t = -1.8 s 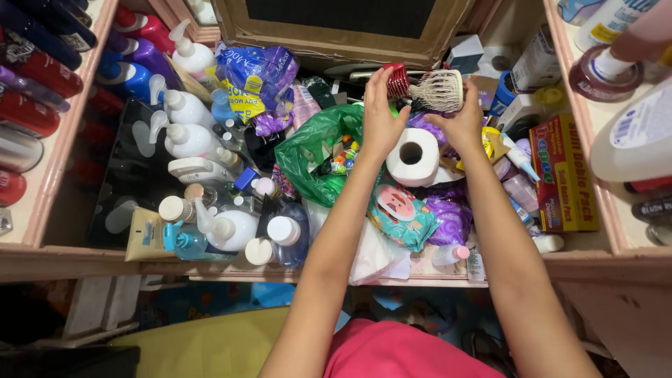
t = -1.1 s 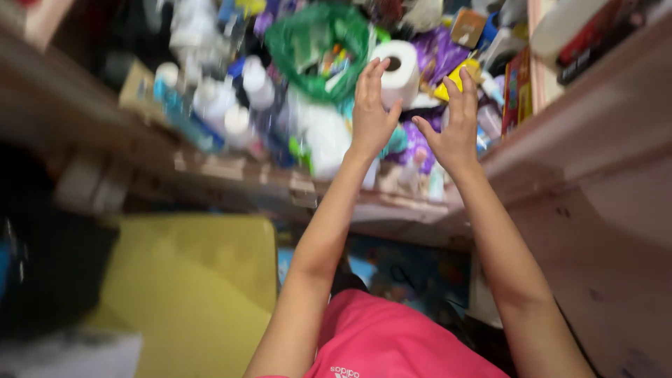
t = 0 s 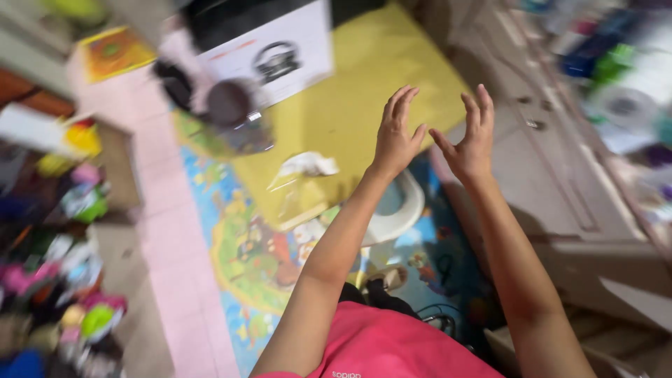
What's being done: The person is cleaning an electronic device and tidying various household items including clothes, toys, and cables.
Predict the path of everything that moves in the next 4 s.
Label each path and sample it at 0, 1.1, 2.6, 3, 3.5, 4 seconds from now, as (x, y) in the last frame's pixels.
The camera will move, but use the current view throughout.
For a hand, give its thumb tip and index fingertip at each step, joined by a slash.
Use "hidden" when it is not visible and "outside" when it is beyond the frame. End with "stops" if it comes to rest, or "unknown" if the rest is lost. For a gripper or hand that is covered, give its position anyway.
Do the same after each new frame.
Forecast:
crumpled white tissue: (308, 165) (308, 165) (295, 154) (286, 169) (189, 200) (20, 376)
bunch of cotton swabs: (284, 191) (284, 191) (290, 190) (295, 187) (201, 219) hidden
left hand: (425, 125)/(415, 88) (225, 195)/(194, 178) (273, 183)/(274, 182) (288, 194)/(290, 193) (201, 216)/(201, 212) outside
right hand: (432, 132)/(465, 95) (244, 169)/(238, 137) (306, 167)/(310, 164) (304, 173)/(306, 170) (209, 212)/(206, 212) (57, 370)/(55, 375)

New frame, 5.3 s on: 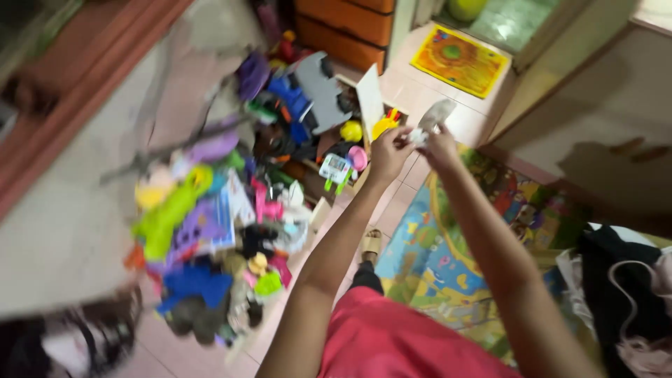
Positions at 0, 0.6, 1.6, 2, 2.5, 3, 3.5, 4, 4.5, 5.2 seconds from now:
crumpled white tissue: (432, 119) outside outside outside outside hidden hidden hidden hidden hidden
left hand: (414, 144)/(411, 127) outside outside outside outside outside outside (426, 37)/(419, 45) (414, 154)/(416, 176) (323, 342)/outside
right hand: (425, 125)/(426, 118) outside outside outside outside outside outside (424, 8)/(401, 0) (398, 133)/(375, 138) (301, 318)/(269, 338)

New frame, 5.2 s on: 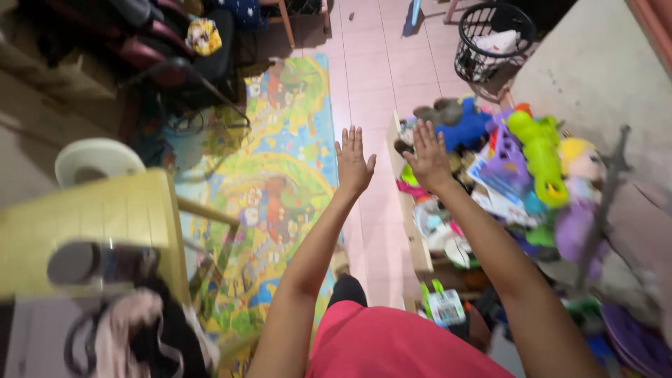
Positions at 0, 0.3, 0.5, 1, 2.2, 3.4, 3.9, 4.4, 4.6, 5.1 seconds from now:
left hand: (375, 155)/(357, 127) (367, 80)/(355, 50) (370, 38)/(359, 8) outside outside outside outside outside outside outside
right hand: (403, 156)/(415, 127) (391, 77)/(404, 52) (387, 31)/(400, 8) outside outside outside outside outside outside outside

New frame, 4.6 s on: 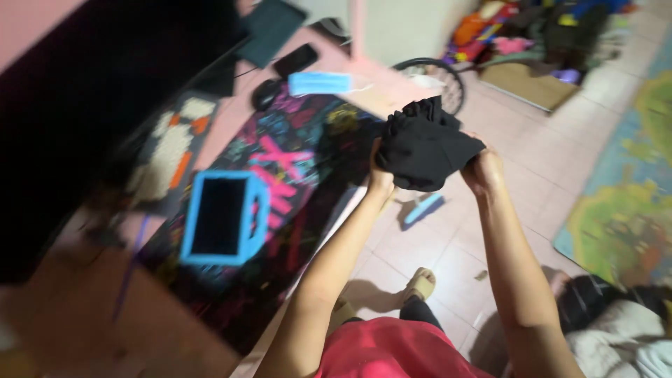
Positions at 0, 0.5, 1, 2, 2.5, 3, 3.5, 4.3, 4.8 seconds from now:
black garment: (424, 147) (475, 118) (450, 98) (415, 105) (415, 105) (415, 105) (415, 105) hidden hidden
blue face mask: (319, 84) (319, 84) (319, 84) (319, 84) (304, 100) (330, 108) (373, 164) (236, 331) outside
metal nail clipper: hidden (343, 108) (343, 108) (343, 108) (328, 120) (315, 130) (341, 144) (187, 333) outside
left hand: (397, 146)/(396, 137) (457, 115)/(445, 104) (450, 89)/(431, 77) (385, 63)/(371, 53) (329, 123)/(315, 117) (330, 140)/(314, 130) (353, 142)/(327, 135) (191, 328)/(177, 331) outside
right hand: (470, 137)/(458, 129) (517, 116)/(507, 110) (479, 77)/(475, 67) (384, 60)/(380, 56) (328, 116)/(320, 108) (351, 99)/(347, 95) (350, 144)/(352, 145) (195, 317)/(184, 314) outside

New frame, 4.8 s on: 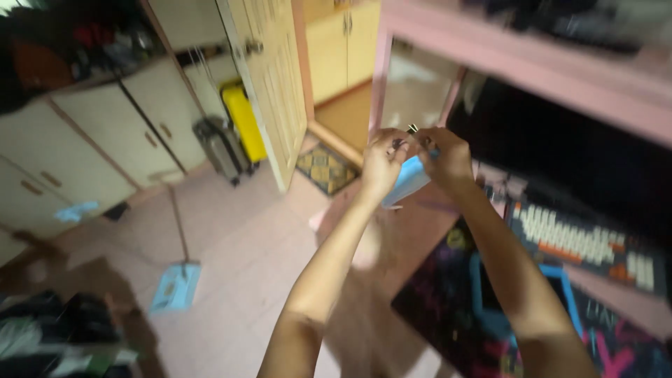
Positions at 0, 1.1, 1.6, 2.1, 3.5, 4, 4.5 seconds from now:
blue face mask: (406, 181) (411, 48) (427, 102) (455, 191) (448, 250) (437, 240) (438, 239)
metal nail clipper: (413, 132) outside outside hidden hidden hidden hidden
long blue stick: (452, 201) (452, 201) (452, 201) hidden (464, 226) (453, 231) (442, 250)
left hand: (406, 146)/(405, 137) (413, 1)/outside (421, 104)/(422, 75) (438, 206)/(438, 182) (429, 237)/(428, 232) (417, 243)/(417, 242) (405, 212)/(418, 212)
right hand: (418, 147)/(420, 131) (425, 1)/(435, 3) (430, 83)/(435, 78) (459, 188)/(469, 177) (449, 241)/(472, 246) (449, 242)/(451, 240) (438, 240)/(445, 244)

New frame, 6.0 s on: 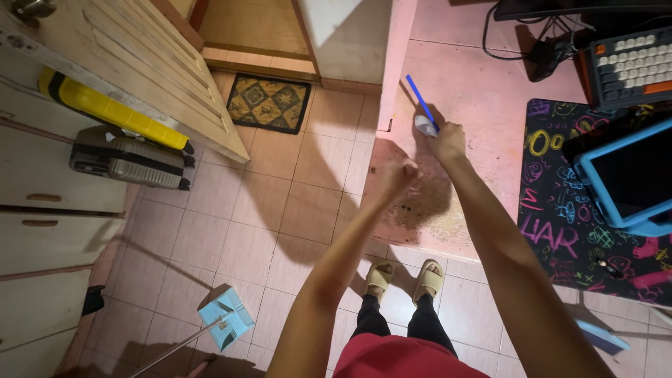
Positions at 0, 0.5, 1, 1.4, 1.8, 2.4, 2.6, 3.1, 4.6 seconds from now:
tablet in blue case: (635, 176) (635, 176) (635, 176) (635, 176) (635, 176) (616, 171) (633, 174) outside outside
blue face mask: (425, 125) (473, 153) (533, 194) outside outside (650, 207) (669, 209) outside outside
long blue stick: (428, 116) (488, 160) (548, 189) outside outside outside outside outside outside
small black clip with pale bead: (605, 265) (605, 265) (605, 265) (605, 265) (609, 280) hidden hidden hidden hidden
left hand: (420, 170)/(420, 174) (433, 161)/(435, 165) (515, 173)/(517, 184) (592, 245)/(587, 254) (591, 281)/(591, 268) (548, 156)/(531, 163) (560, 157)/(541, 160) (626, 160)/(628, 155) outside
right hand: (425, 133)/(431, 103) (467, 165)/(470, 165) (533, 216)/(539, 204) (653, 255)/(654, 253) (655, 268)/(658, 282) (636, 208)/(652, 218) (650, 215)/(652, 225) outside outside

